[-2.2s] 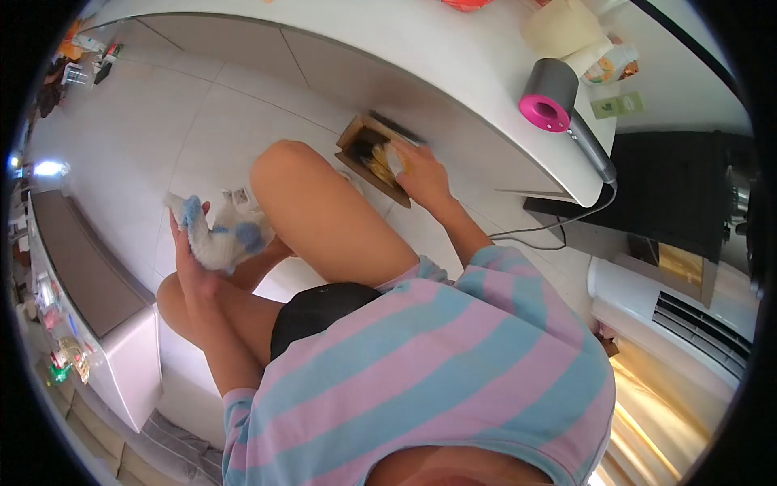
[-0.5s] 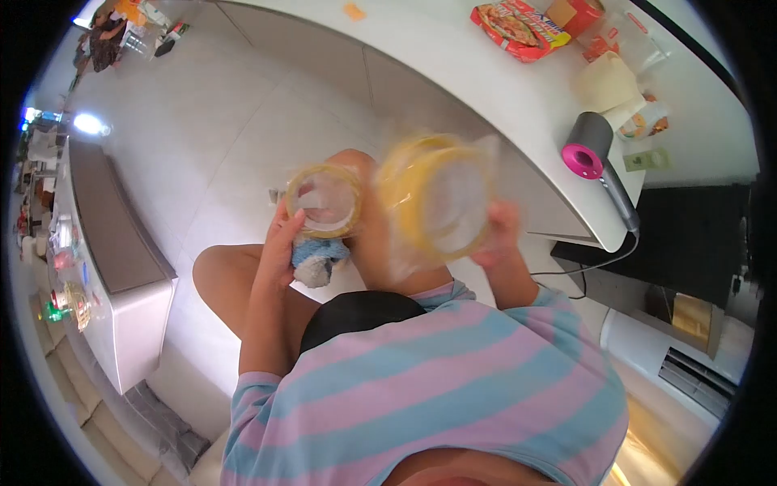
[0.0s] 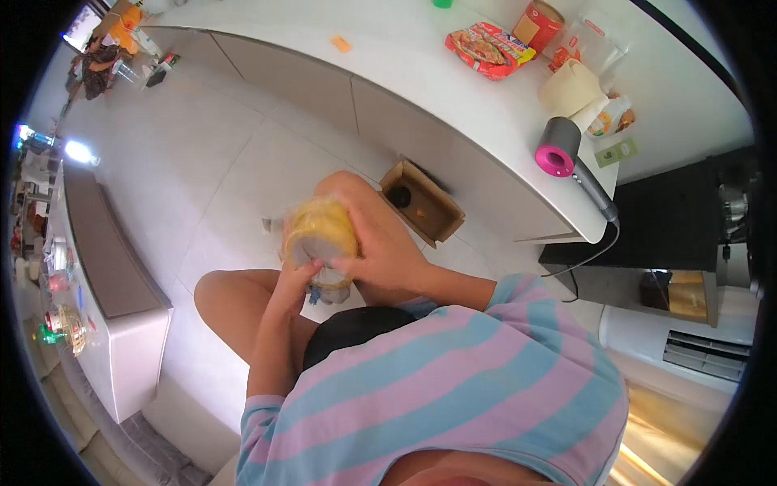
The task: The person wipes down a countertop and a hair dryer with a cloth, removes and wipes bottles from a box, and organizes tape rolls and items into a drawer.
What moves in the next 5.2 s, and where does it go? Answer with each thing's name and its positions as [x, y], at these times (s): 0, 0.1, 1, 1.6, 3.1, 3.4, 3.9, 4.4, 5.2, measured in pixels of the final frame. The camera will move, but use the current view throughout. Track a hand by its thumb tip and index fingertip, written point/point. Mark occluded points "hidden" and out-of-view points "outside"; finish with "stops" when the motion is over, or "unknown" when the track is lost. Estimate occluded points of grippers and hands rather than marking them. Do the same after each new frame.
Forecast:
blue and white cloth: [330, 289] [325, 289] [278, 229] [244, 179] [232, 154] [234, 148] [216, 167] [201, 184] [212, 178]
yellow tape roll: hidden hidden hidden [228, 132] [210, 107] [207, 104] [188, 122] [173, 140] [186, 137]
yellow tape roll: [322, 224] [308, 222] [219, 217] [194, 160] [179, 133] [175, 131] [161, 148] [150, 163] [162, 156]
yellow tape roll: [318, 247] [306, 246] [219, 249] [182, 186] [172, 159] [169, 157] [158, 174] [148, 189] [158, 181]
cabinet drawer: [285, 83] [285, 83] [285, 83] [285, 83] [268, 80] [269, 75] [262, 85] [230, 115] [233, 97]
left hand: [313, 258]/[312, 234] [307, 258]/[307, 235] [217, 244]/[230, 216] [177, 158]/[187, 134] [166, 145]/[180, 122] [166, 141]/[180, 118] unknown
right hand: [338, 256]/[341, 192] [320, 257]/[316, 191] [227, 209]/[216, 170] [304, 98]/[307, 69] [304, 90]/[299, 76] [301, 90]/[299, 77] [286, 86]/[285, 80] [249, 134]/[249, 126] [291, 83]/[284, 73]

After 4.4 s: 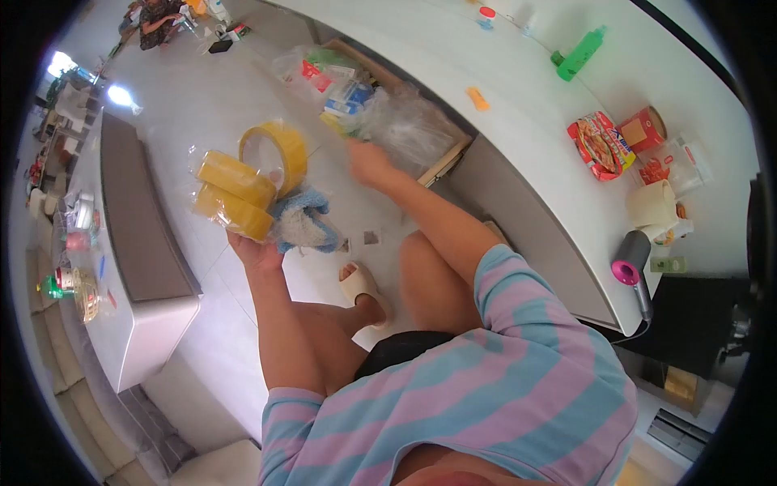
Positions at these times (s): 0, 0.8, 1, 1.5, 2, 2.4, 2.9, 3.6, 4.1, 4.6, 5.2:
blue and white cloth: [305, 222] [318, 218] [319, 220] [345, 221] [359, 237] [370, 226] [352, 217] [350, 214] [359, 221] [353, 212] [352, 213]
yellow tape roll: [273, 159] [285, 162] [293, 163] [326, 166] [366, 181] [408, 136] [380, 162] [393, 162] stops
yellow tape roll: [237, 179] [254, 173] [262, 173] [294, 169] [339, 181] [353, 174] [333, 160] [431, 124] [405, 146] hidden hidden
yellow tape roll: [232, 211] [245, 208] [251, 206] [278, 203] [318, 206] [323, 195] [308, 185] [310, 180] [325, 183] [387, 150] [384, 149]
cabinet drawer: [334, 134] [354, 123] [354, 123] [353, 126] [333, 131] stops
left hand: [229, 211]/[245, 180] [240, 203]/[257, 173] [248, 198]/[266, 174] [271, 197]/[295, 168] [313, 200]/[322, 183] [317, 186]/[326, 171] [306, 182]/[313, 169] [297, 172]/[308, 171] [302, 173]/[320, 174] [314, 173]/[335, 172] unknown
right hand: [353, 163]/[353, 152] [400, 111]/[393, 96] [404, 116]/[394, 96] [390, 149]/[380, 147] [385, 170]/[372, 147] [428, 153]/[441, 129] [384, 165]/[384, 150] [438, 127]/[454, 101] [401, 150]/[398, 140] [409, 138]/[404, 124] [385, 143]/[381, 123]

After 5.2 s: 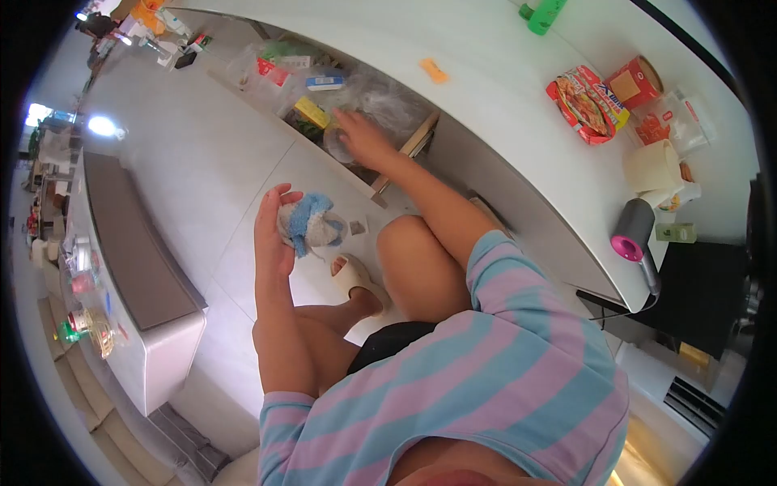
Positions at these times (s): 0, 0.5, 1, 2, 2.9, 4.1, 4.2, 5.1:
blue and white cloth: [308, 223] [308, 223] [313, 228] [331, 230] [335, 235] [347, 233] [346, 233] [331, 233]
black tape roll: [463, 222] [463, 222] [463, 222] hidden [463, 226] [428, 152] [378, 159] hidden
right hand: [342, 136]/[333, 116] [331, 129]/[323, 102] [483, 235]/[479, 230] [443, 220]/[450, 211] [462, 219]/[464, 219] [419, 166]/[425, 146] [386, 165]/[382, 146] [375, 148]/[375, 145]

